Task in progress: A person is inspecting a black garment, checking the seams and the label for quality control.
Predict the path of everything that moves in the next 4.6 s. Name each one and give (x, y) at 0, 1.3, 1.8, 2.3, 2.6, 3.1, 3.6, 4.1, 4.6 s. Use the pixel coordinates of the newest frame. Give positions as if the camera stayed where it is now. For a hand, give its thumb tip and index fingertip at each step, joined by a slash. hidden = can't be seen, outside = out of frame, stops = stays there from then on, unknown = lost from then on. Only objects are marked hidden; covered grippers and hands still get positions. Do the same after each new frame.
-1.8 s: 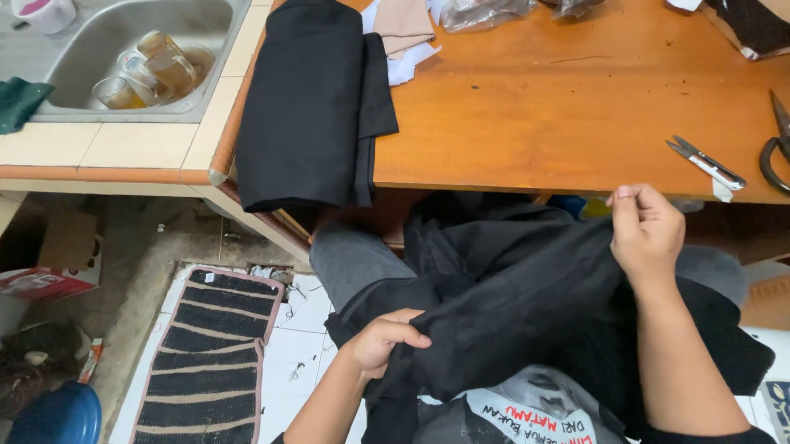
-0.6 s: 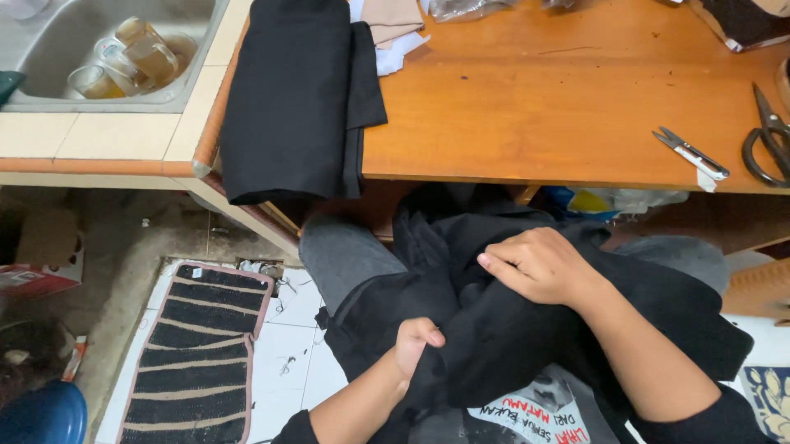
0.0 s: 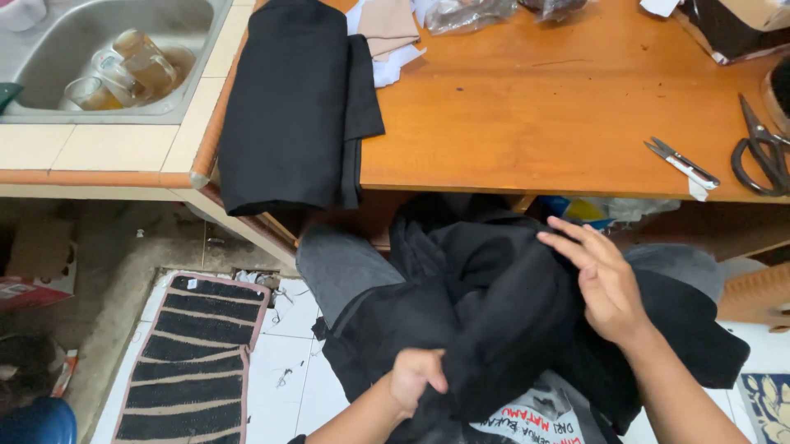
black trousers with orange labels: (506, 311) (551, 281) (501, 211) (481, 201) (486, 233) (445, 297) (433, 308) (430, 310) (456, 312)
left hand: (443, 389)/(459, 384) (430, 334)/(428, 316) (225, 159)/(234, 169) (217, 162)/(220, 178) (399, 233)/(348, 164) (296, 407)/(321, 374) (358, 316)/(359, 312) (308, 298)/(279, 258) (368, 224)/(375, 229)
right hand: (571, 274)/(536, 242) (687, 207)/(688, 235) (740, 121)/(720, 137) (698, 37)/(688, 62) (576, 104)/(577, 128) (492, 195)/(468, 206) (441, 277)/(464, 236) (497, 367)/(490, 370) (546, 339)/(550, 324)

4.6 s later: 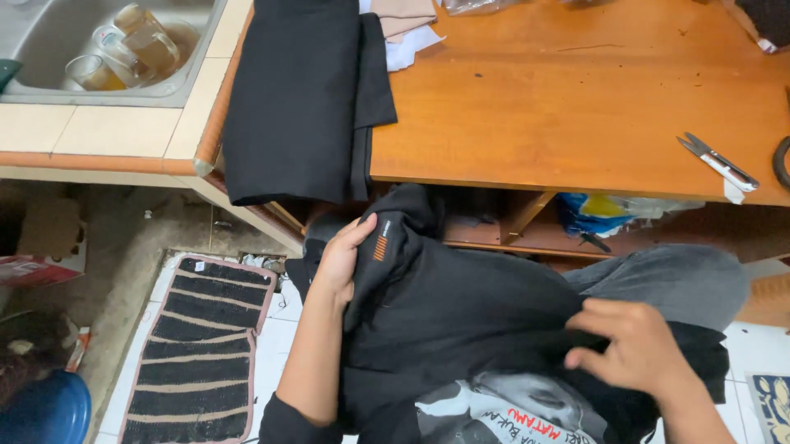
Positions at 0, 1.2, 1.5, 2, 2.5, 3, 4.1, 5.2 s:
black trousers with orange labels: (469, 314) (479, 323) (479, 328) (481, 329) (480, 322) (484, 327) (476, 331) (549, 297)
left hand: (380, 220)/(387, 226) (434, 282)/(451, 288) (442, 285)/(463, 289) (444, 287)/(462, 296) (442, 284)/(460, 293) (447, 287)/(465, 298) (464, 314)/(481, 293) (392, 270)/(389, 293)
right hand: (562, 346)/(566, 329) (485, 284)/(473, 272) (469, 288)/(467, 283) (480, 284)/(470, 290) (498, 276)/(482, 289) (483, 291)/(468, 291) (464, 304)/(477, 290) outside/(782, 245)

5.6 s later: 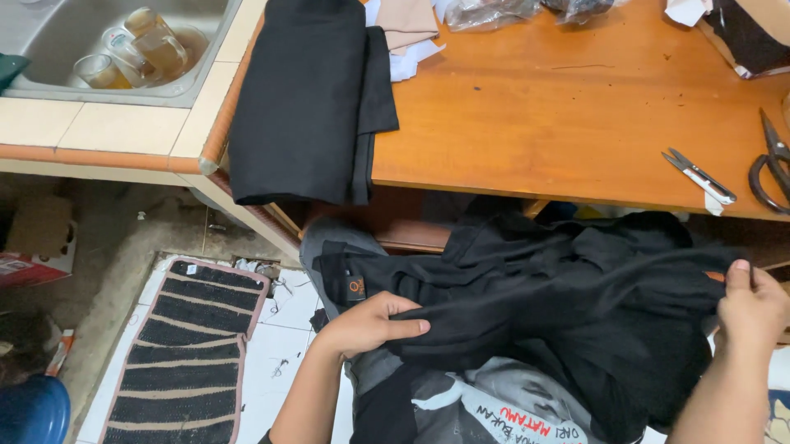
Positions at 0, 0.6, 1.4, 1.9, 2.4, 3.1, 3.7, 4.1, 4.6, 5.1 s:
black trousers with orange labels: (543, 302) (518, 301) (527, 303) (514, 299) (509, 299) (521, 266) (514, 279) (517, 292) (515, 309) (521, 305)
left hand: (428, 328)/(431, 339) (420, 321)/(389, 329) (408, 313)/(417, 329) (420, 294)/(431, 304) (442, 287)/(461, 295) (452, 294)/(462, 313) (455, 294)/(459, 278) (466, 308)/(469, 292) (473, 378)/(444, 370) (469, 355)/(448, 363)
right hand: (741, 263)/(732, 265) (529, 294)/(554, 259) (771, 283)/(767, 273) (560, 291)/(550, 256) (544, 284)/(526, 269) (466, 334)/(464, 314) (500, 334)/(496, 352) (488, 367)/(483, 362) (484, 402)/(513, 421) (489, 409)/(508, 402)

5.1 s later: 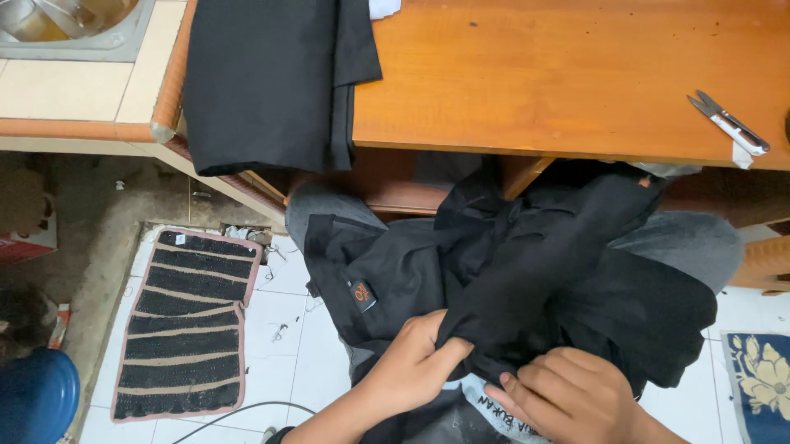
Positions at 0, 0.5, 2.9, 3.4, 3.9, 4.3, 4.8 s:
black trousers with orange labels: (525, 284) (524, 283) (501, 273) (472, 257) (484, 267) (492, 285) (507, 255)
left hand: (466, 339)/(443, 349) (468, 332)/(461, 342) (434, 260)/(457, 264) (440, 266)/(455, 279) (476, 326)/(466, 302) (468, 316)/(475, 311) (489, 321)/(461, 328)
right hand: (488, 396)/(508, 390) (493, 385)/(522, 370) unknown

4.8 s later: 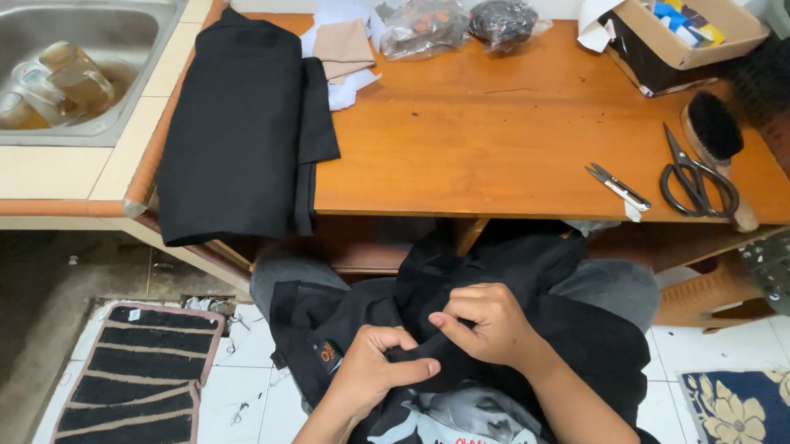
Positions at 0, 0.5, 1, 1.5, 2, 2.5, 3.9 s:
black trousers with orange labels: (451, 302) (452, 294) (448, 301) (447, 317) (457, 330) (445, 311) (450, 322)
left hand: (440, 365)/(415, 373) (433, 356)/(427, 369) (429, 344)/(408, 370) (408, 362)/(420, 354) (375, 377)/(370, 378) (317, 338)/(300, 332) (348, 381)/(310, 378)
right hand: (432, 314)/(456, 328) (434, 316)/(459, 329) (441, 315)/(462, 327) (453, 314)/(479, 330) outside/(489, 437) (507, 327)/(500, 321) (493, 301)/(495, 282)

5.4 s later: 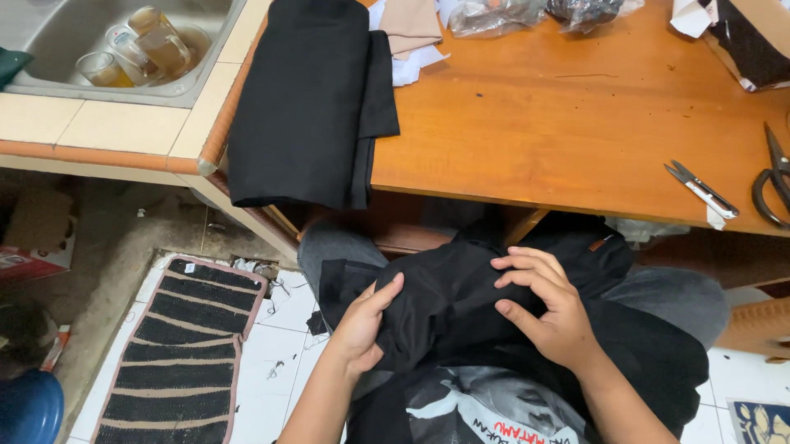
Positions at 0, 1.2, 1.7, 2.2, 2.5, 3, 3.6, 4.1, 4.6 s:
black trousers with orange labels: (481, 314) (482, 313) (490, 313) (515, 326) (519, 327) (518, 309) (510, 303) (513, 312) (515, 316)
left hand: (403, 276)/(417, 278) (410, 328)/(418, 278) (407, 353)/(417, 315) (432, 365)/(450, 316) (422, 378)/(453, 331) (412, 376)/(458, 340) (420, 372)/(461, 338) (426, 375)/(465, 337) (430, 379)/(469, 336)
right hand: (497, 303)/(497, 289) (498, 308)/(487, 279) (516, 283)/(500, 257) (572, 254)/(565, 253) (569, 242)/(571, 231) (500, 386)/(467, 350) (493, 348)/(465, 328) (476, 394)/(452, 367) (473, 385)/(453, 361)

